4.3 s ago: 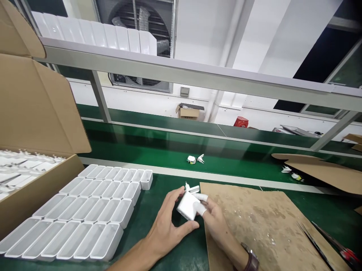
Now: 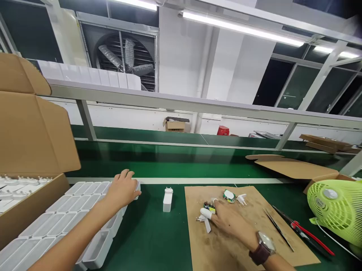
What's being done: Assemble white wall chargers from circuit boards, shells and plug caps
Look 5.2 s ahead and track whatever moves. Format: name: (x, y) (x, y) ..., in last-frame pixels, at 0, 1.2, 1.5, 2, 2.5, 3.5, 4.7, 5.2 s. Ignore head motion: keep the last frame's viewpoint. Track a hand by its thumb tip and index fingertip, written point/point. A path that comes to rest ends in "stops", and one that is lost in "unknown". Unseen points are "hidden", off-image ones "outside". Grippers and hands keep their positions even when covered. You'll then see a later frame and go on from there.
white wall charger: (167, 200) (175, 193) (178, 189) stops
white charger shell: (136, 188) (174, 234) (174, 234) (167, 213) (167, 218) (167, 216) (174, 216) (170, 215)
circuit board with plug cap: (209, 209) (207, 210) (212, 211) (175, 194) (173, 198) (168, 200) (165, 199) (166, 196)
left hand: (137, 190)/(134, 187) (175, 200)/(171, 178) (177, 197)/(173, 184) (166, 223)/(167, 196) (169, 230)/(169, 207) (164, 219)/(171, 198) (171, 214)/(171, 199) (168, 214)/(161, 192)
right hand: (209, 210)/(214, 213) (214, 220)/(212, 202) (218, 217)/(217, 198) (184, 204)/(182, 184) (186, 210)/(185, 190) (182, 220)/(175, 200) (182, 212)/(174, 204) (179, 218)/(170, 210)

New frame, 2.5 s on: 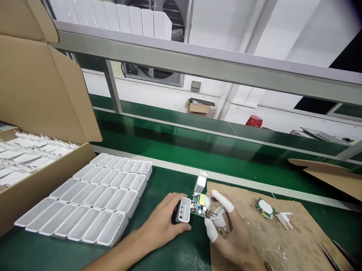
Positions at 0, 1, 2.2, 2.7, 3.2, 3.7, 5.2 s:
white charger shell: (184, 211) (184, 210) (195, 215) (189, 213) (191, 212) (192, 214) (191, 218)
circuit board with plug cap: (201, 205) (196, 211) (190, 207) (194, 202) (186, 203) (197, 193) hidden
left hand: (187, 228)/(189, 202) (182, 213)/(192, 194) (191, 214)/(192, 194) (189, 214)/(181, 183) (182, 197)/(182, 185) (196, 233)/(188, 192) (191, 224)/(194, 224)
right hand: (213, 216)/(214, 192) (205, 226)/(200, 202) (207, 219)/(198, 206) (202, 222)/(193, 212) (198, 222)/(188, 211) (201, 212)/(196, 204) (188, 236)/(194, 194)

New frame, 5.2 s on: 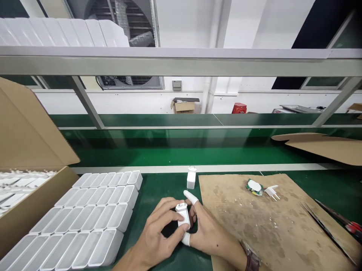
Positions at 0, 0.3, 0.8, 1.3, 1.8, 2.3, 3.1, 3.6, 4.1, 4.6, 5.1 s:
white charger shell: (183, 217) (183, 219) (177, 194) (187, 179) stops
white charger shell: hidden hidden hidden hidden hidden hidden (164, 239) (175, 210) (170, 208) (167, 207) (174, 214)
circuit board with plug cap: (255, 187) (255, 187) (255, 187) (255, 187) (255, 187) (255, 187) (262, 189) (237, 193) (198, 208) (195, 208) (195, 201)
left hand: (182, 222)/(184, 222) (186, 231)/(182, 226) (176, 202)/(176, 201) (191, 183)/(184, 172) (174, 175)/(169, 157) (135, 196)/(126, 200) (158, 245)/(158, 254) (176, 216)/(180, 198) (172, 217)/(171, 191) (168, 219)/(168, 187) (181, 241)/(175, 201)
right hand: (184, 234)/(185, 193) (183, 238)/(185, 193) (200, 197)/(199, 177) (200, 202)/(197, 173) (200, 201)/(198, 174) (200, 200)/(199, 177) (234, 189)/(233, 170) (238, 194)/(232, 180) (198, 211)/(194, 192) (207, 214)/(197, 193) (201, 208)/(201, 188)

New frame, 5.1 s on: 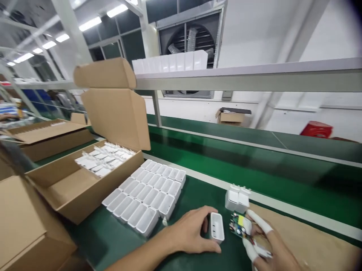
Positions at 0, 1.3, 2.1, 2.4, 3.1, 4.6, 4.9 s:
white charger shell: (217, 227) (219, 223) (221, 223) (222, 224) (222, 223) (220, 226) (228, 230)
circuit board with plug cap: (240, 226) (231, 228) (232, 228) (232, 228) (232, 227) (211, 220) (217, 225)
left hand: (223, 261)/(218, 213) (216, 228)/(228, 210) (219, 230)/(229, 212) (221, 231)/(230, 212) (220, 231)/(229, 210) (225, 231)/(224, 203) (226, 242)/(218, 196)
right hand: (251, 239)/(252, 214) (250, 252)/(244, 218) (250, 254)/(244, 218) (250, 253)/(244, 217) (249, 251)/(246, 220) (236, 246)/(224, 226) (238, 243)/(227, 228)

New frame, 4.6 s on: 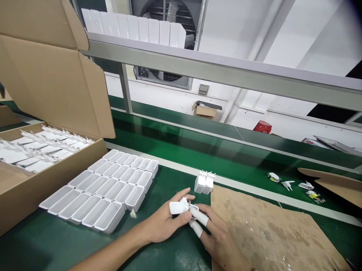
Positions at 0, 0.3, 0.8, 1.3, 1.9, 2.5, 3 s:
white charger shell: (187, 210) (194, 212) (192, 214) (193, 221) (192, 221) (186, 196) (193, 178)
circuit board with plug cap: (180, 206) (185, 209) (186, 201) (186, 209) hidden hidden hidden
left hand: (191, 213)/(192, 190) (191, 223)/(187, 184) (188, 208)/(184, 207) (191, 217)/(186, 212) (191, 230)/(196, 225) (187, 194)/(182, 195) (198, 182)/(194, 176)
right hand: (200, 224)/(190, 209) (202, 222)/(193, 210) (196, 224)/(189, 217) (189, 235)/(196, 198) (191, 235)/(195, 196) (216, 202)/(213, 189) (215, 209)/(215, 183)

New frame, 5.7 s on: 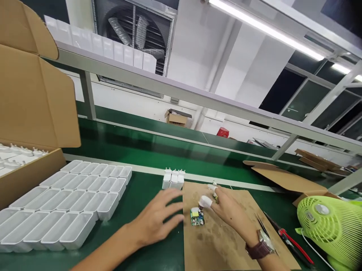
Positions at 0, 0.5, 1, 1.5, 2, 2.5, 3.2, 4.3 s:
white charger shell: (107, 206) (98, 212) (149, 211) (154, 202) (156, 204) (156, 204) (159, 204) (160, 205)
circuit board with plug cap: (197, 217) (198, 218) (191, 212) (171, 208) (172, 205) (174, 196) (170, 200) (172, 201)
circuit board with plug cap: (215, 191) (219, 198) stops
left hand: (178, 216)/(187, 207) (102, 216)/(108, 206) (145, 215)/(145, 220) (152, 211)/(154, 206) (155, 210)/(160, 187) (156, 213)/(158, 185) (154, 211)/(164, 187) (158, 211)/(166, 188)
right hand: (208, 198)/(206, 189) (211, 224)/(192, 208) (197, 215)/(189, 207) (178, 218)/(173, 196) (179, 219)/(177, 195) (178, 208)/(178, 191) (177, 215)/(175, 195) (177, 214)/(176, 194)

